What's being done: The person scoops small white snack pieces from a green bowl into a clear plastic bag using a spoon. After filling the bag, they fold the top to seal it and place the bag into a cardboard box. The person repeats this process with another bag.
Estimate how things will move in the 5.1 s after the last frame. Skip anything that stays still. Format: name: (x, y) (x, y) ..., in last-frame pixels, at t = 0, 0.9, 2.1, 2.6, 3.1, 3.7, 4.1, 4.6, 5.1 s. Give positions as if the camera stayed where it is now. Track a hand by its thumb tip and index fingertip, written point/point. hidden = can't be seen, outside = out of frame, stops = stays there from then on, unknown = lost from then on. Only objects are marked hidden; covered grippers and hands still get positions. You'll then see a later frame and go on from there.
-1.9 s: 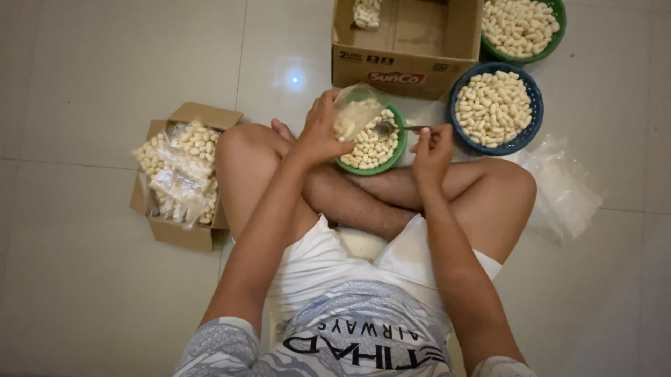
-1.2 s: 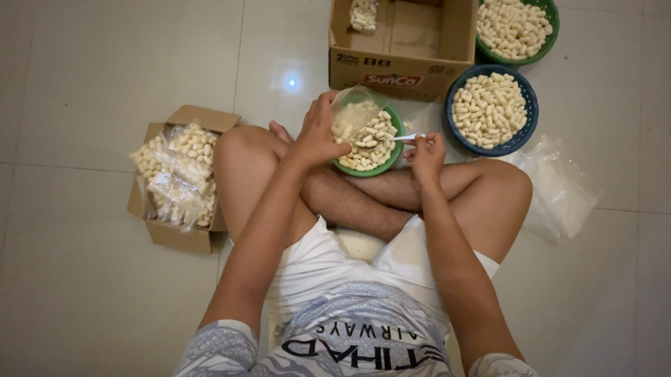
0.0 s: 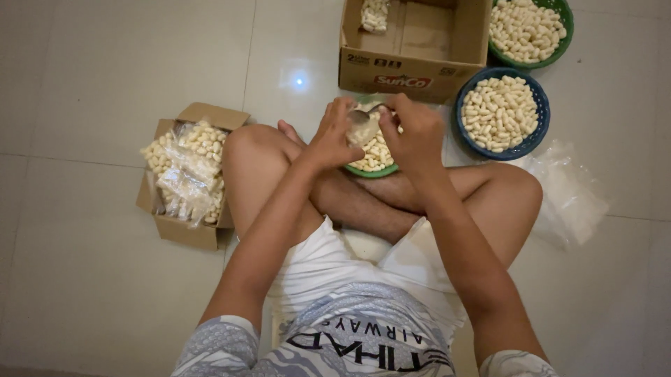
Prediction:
metal spoon: (377, 108) (422, 121) (446, 105) (425, 91) (438, 111) (407, 131) (401, 138) (397, 140) (418, 131)
right hand: (381, 110)/(389, 109) (445, 121)/(448, 127) (489, 100)/(494, 107) (468, 85)/(474, 92) (466, 111)/(470, 116) (424, 131)/(426, 134) (426, 134)/(429, 136) (424, 135)/(426, 137) (447, 126)/(451, 130)

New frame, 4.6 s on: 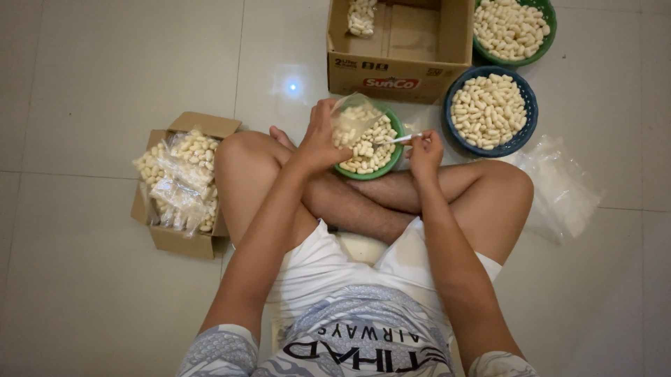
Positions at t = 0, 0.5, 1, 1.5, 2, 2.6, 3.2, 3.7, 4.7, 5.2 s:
metal spoon: (389, 141) (409, 132) (433, 90) (402, 94) (438, 104) (404, 131) (397, 140) (401, 138) (416, 86) (437, 110)
right hand: (415, 135)/(418, 137) (437, 126)/(441, 129) (486, 77)/(488, 85) (436, 83)/(441, 88) (475, 99)/(478, 104) (420, 128)/(423, 132) (421, 134)/(425, 136) (423, 132)/(428, 136) (459, 71)/(467, 77) (456, 103)/(459, 109)

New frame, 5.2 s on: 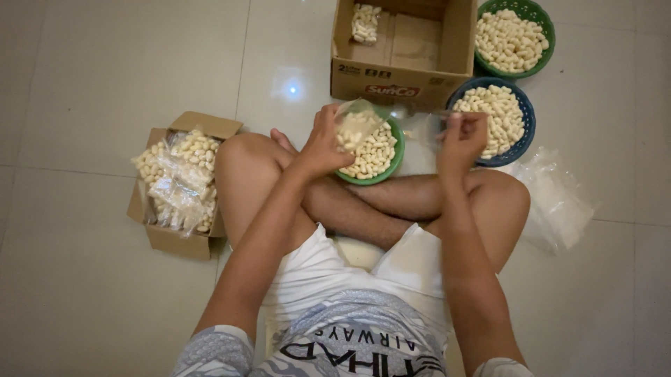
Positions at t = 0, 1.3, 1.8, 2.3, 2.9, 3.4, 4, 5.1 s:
metal spoon: (438, 118) (395, 144) (392, 145) (412, 131) (403, 95) (404, 133) (400, 147) (400, 147)
clear plastic snack bag: (356, 126) (354, 126) (354, 125) (357, 125) (360, 126) (352, 121) (367, 164) (383, 157)
left hand: (351, 155)/(342, 106) (349, 153)/(338, 107) (349, 152)/(340, 107) (349, 156)/(339, 108) (353, 159)/(343, 109) (351, 154)/(340, 109) (364, 180)/(378, 140) (379, 184)/(376, 153)
right hand: (457, 113)/(460, 119) (421, 139)/(424, 142) (417, 139)/(421, 141) (444, 122)/(448, 125) (444, 80)/(452, 86) (433, 135)/(434, 139) (378, 185)/(386, 143) (383, 173)/(392, 156)

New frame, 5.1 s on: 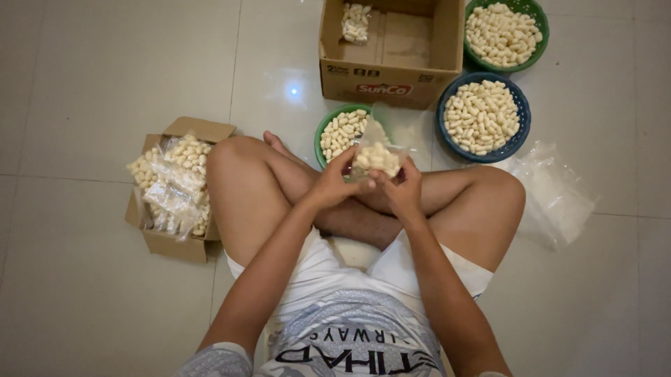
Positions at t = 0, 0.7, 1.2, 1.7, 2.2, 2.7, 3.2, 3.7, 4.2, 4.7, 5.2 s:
clear plastic snack bag: (375, 157) (368, 149) (362, 145) (353, 150) (354, 149) (357, 150) (366, 176) (370, 190) (374, 193) stops
left hand: (372, 184)/(368, 153) (362, 161)/(361, 142) (359, 155)/(357, 141) (366, 170)/(354, 142) (365, 170)/(353, 141) (366, 170)/(356, 143) (367, 179)/(365, 166) (360, 187)/(357, 180) (364, 187)/(367, 182) stops
right hand: (375, 173)/(384, 157) (387, 159)/(392, 153) (389, 159)/(391, 153) (377, 164)/(382, 154) (377, 166)/(380, 158) (379, 165)/(382, 159) (382, 175)/(381, 161) (374, 183)/(374, 176) (373, 184)/(370, 184) stops

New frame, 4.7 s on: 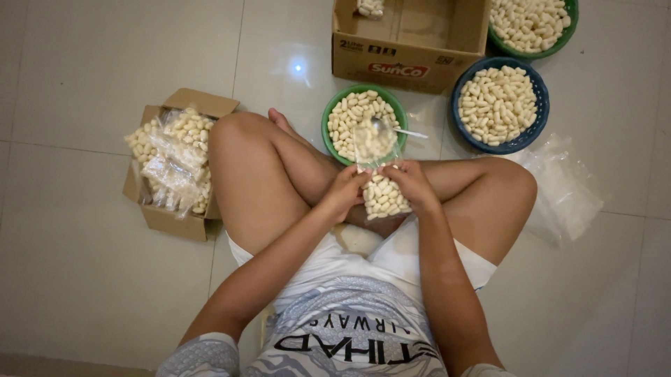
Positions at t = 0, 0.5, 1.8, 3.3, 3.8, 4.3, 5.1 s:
right hand: (382, 170)/(379, 173) (383, 172)/(379, 173) (382, 174)/(379, 172) (381, 175)/(378, 174) (387, 168)/(383, 169) (387, 165)/(382, 169) (392, 159)/(390, 165)

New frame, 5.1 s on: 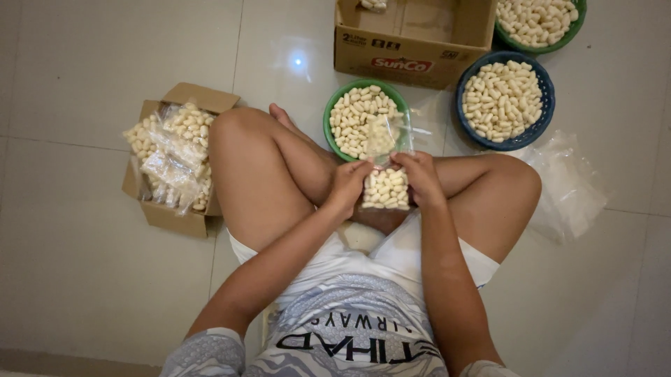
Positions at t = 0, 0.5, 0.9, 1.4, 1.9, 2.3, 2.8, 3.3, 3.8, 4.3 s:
clear plastic snack bag: (386, 178) (384, 158) (381, 147) (383, 144) (389, 135) (392, 134) (382, 131) (405, 67) outside (413, 0)
left hand: (371, 161)/(379, 168) (367, 159)/(371, 160) (361, 139)/(366, 148) (365, 116)/(372, 129) (390, 141)/(381, 110) (389, 139)/(380, 115) (370, 116)/(367, 113) (339, 101)/(354, 96) (351, 110)/(377, 122) (353, 112)/(375, 125)
right hand: (395, 155)/(392, 161) (410, 157)/(403, 164) (393, 177)/(434, 141) (395, 160)/(406, 147) (402, 128)/(407, 118) (396, 129)/(409, 116) (399, 127)/(394, 131) (428, 59)/(422, 69) outside outside

